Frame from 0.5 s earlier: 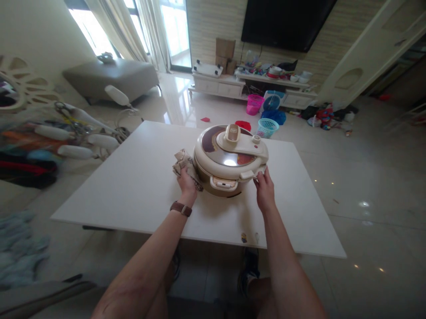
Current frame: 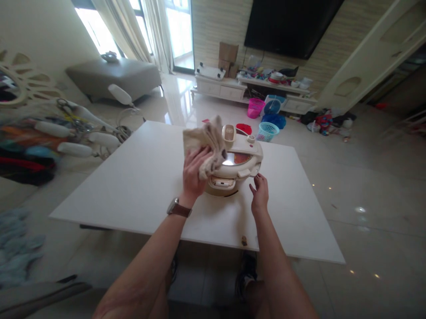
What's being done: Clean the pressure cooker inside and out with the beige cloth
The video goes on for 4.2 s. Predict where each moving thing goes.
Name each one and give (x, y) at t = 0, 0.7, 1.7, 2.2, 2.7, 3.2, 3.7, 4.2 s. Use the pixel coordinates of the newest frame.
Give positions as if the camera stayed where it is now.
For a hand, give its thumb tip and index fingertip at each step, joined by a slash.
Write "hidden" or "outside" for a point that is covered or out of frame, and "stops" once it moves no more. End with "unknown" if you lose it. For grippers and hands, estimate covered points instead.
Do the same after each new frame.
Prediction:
beige patterned cloth: (204, 147) (183, 157) (183, 162) (199, 190) (193, 182) (214, 197) (199, 190) (192, 145)
left hand: (210, 167)/(212, 155) (187, 159)/(187, 156) (189, 167)/(189, 164) (206, 191)/(202, 184) (204, 187)/(200, 180) (223, 200)/(222, 196) (204, 191)/(203, 186) (203, 166)/(202, 156)
right hand: (260, 177)/(257, 174) (259, 180)/(255, 179) (253, 181)/(250, 179) (252, 181)/(249, 180) stops

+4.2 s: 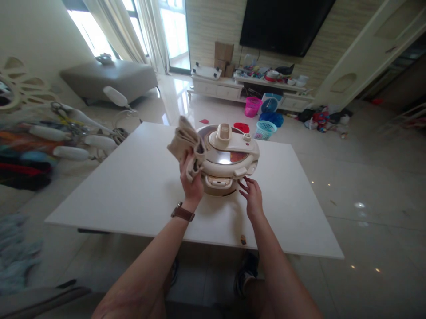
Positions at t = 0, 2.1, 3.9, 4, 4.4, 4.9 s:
beige patterned cloth: (187, 145) hidden (200, 189) (211, 198) (242, 212) (239, 208)
right hand: (247, 182)/(246, 180) (246, 182)/(244, 181) (245, 182)/(244, 181) (246, 182)/(245, 180) (260, 184)/(255, 188) (263, 203)/(254, 201)

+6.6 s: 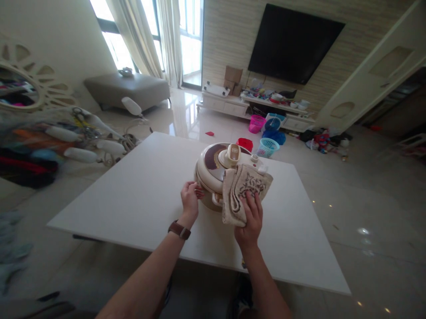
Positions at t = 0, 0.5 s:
beige patterned cloth: (244, 191) (244, 207)
right hand: (240, 213)/(241, 197) (230, 218)/(237, 207)

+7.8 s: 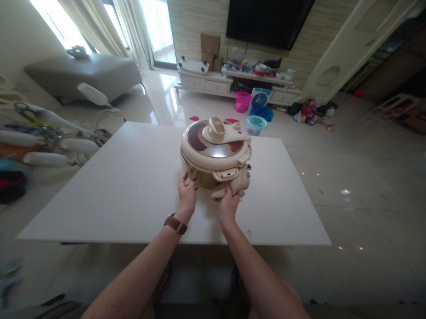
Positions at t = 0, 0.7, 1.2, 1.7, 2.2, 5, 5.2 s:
beige patterned cloth: (237, 183) (228, 189) (259, 154) (230, 155) (249, 172) (235, 189) (240, 187)
left hand: (196, 181)/(190, 172) (188, 179)/(188, 174) (191, 178)/(189, 173) (191, 180)/(189, 173) (191, 180)/(188, 174) (179, 157)/(183, 163) (180, 160)/(185, 162)
right hand: (229, 184)/(230, 179) (226, 188)/(229, 182) (244, 173)/(246, 159) (226, 184)/(219, 164) (238, 179)/(242, 172) (229, 191)/(230, 185) (236, 187)/(237, 183)

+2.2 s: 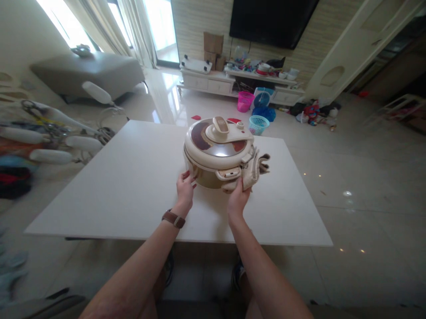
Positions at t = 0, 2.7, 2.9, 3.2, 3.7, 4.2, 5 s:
cream pressure cooker: (216, 152) (220, 151) (222, 151) (228, 155) (229, 156) (221, 154) (209, 151)
beige patterned cloth: (252, 172) (238, 188) (242, 186) (254, 181) (257, 181) (251, 175) (239, 171)
left hand: (194, 178)/(191, 172) (182, 156)/(186, 161) (183, 158)/(188, 161) (191, 167)/(195, 171) (194, 170)/(197, 175) (190, 170)/(193, 175) (179, 169)/(183, 175)
right hand: (240, 178)/(245, 172) (232, 190)/(232, 184) (238, 187)/(239, 182) (250, 182)/(250, 178) (251, 181)/(251, 179) (245, 176)/(245, 174) (235, 173)/(235, 170)

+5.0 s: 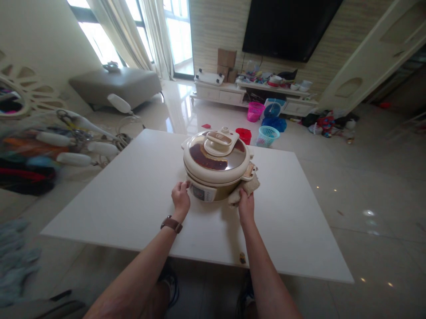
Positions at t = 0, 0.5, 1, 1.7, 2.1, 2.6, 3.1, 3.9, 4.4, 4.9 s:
cream pressure cooker: (216, 166) (223, 172) stops
beige patterned cloth: (246, 187) (250, 195) (250, 194) (251, 193) (250, 194) stops
left hand: (186, 182)/(189, 187) (199, 197)/(202, 199) stops
right hand: (242, 189)/(243, 185) (236, 202)/(240, 195) unknown

